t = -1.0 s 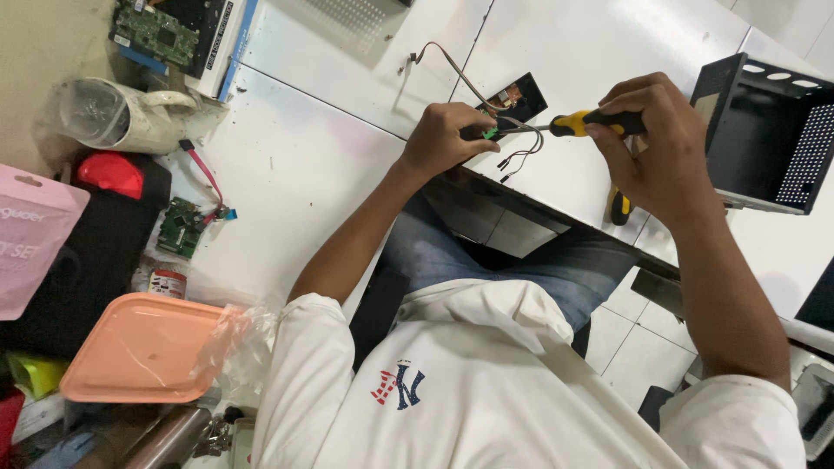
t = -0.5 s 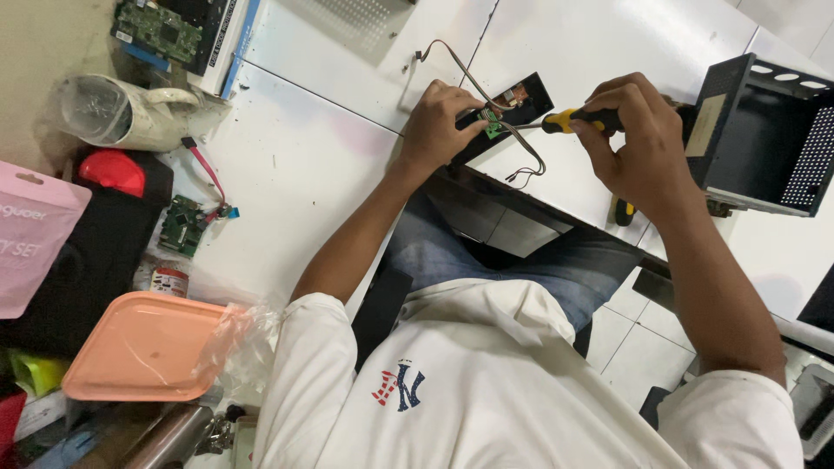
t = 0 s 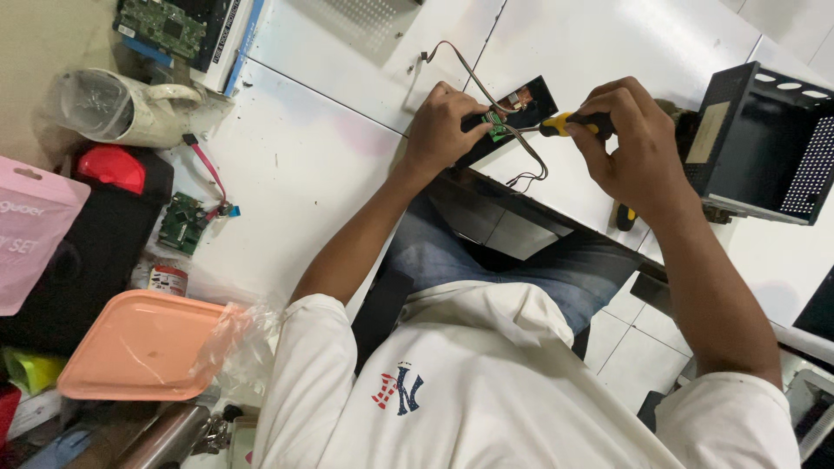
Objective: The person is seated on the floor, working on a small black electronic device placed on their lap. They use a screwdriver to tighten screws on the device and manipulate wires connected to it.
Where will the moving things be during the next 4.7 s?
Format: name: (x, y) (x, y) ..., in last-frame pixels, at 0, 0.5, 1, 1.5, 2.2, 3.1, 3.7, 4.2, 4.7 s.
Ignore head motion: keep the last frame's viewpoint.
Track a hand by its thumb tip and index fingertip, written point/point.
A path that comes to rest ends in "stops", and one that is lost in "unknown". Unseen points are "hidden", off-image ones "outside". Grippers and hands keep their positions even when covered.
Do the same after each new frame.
yellow and black screwdriver: (566, 125) (547, 120) (543, 119) (548, 120) (544, 130) (538, 125) (520, 128) hidden hidden
black panel with circuit board and wires: (502, 124) (501, 123) (501, 125) (502, 125) (505, 127) (505, 127) (481, 131) (466, 128) (472, 131)
left hand: (491, 125)/(486, 110) (492, 127)/(486, 111) (493, 126)/(485, 112) (496, 132)/(490, 109) (490, 154)/(496, 107) (491, 153)/(495, 106) (496, 152)/(499, 106) (484, 145)/(482, 105) (486, 146)/(483, 111)
right hand: (572, 121)/(586, 110) (546, 127)/(559, 106) (554, 138)/(548, 106) (539, 131)/(553, 95) (555, 152)/(541, 112) (555, 136)/(541, 104) (516, 123)/(509, 99) (531, 112)/(510, 98) (525, 90)/(539, 72)

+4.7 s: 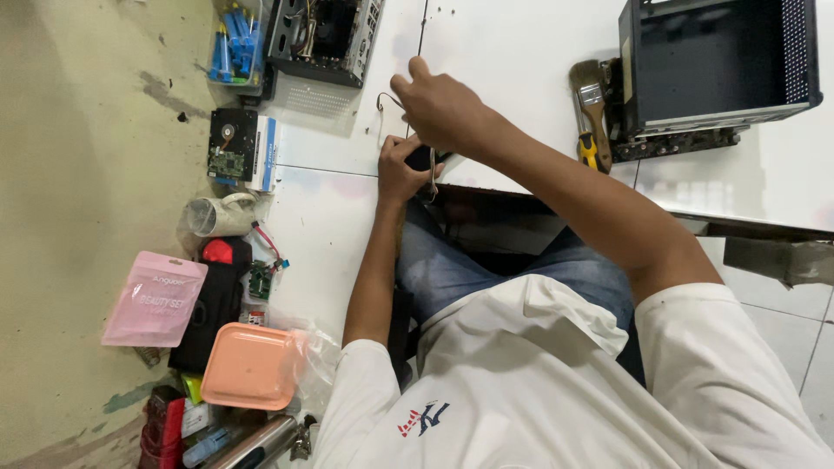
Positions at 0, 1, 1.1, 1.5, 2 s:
black panel with circuit board and wires: (425, 156) (442, 141) (442, 138) (436, 150) (428, 158)
right hand: (403, 113)/(408, 97) (395, 115)/(392, 129) (404, 109)/(390, 114) (390, 101)/(403, 89) (368, 124)/(386, 104)

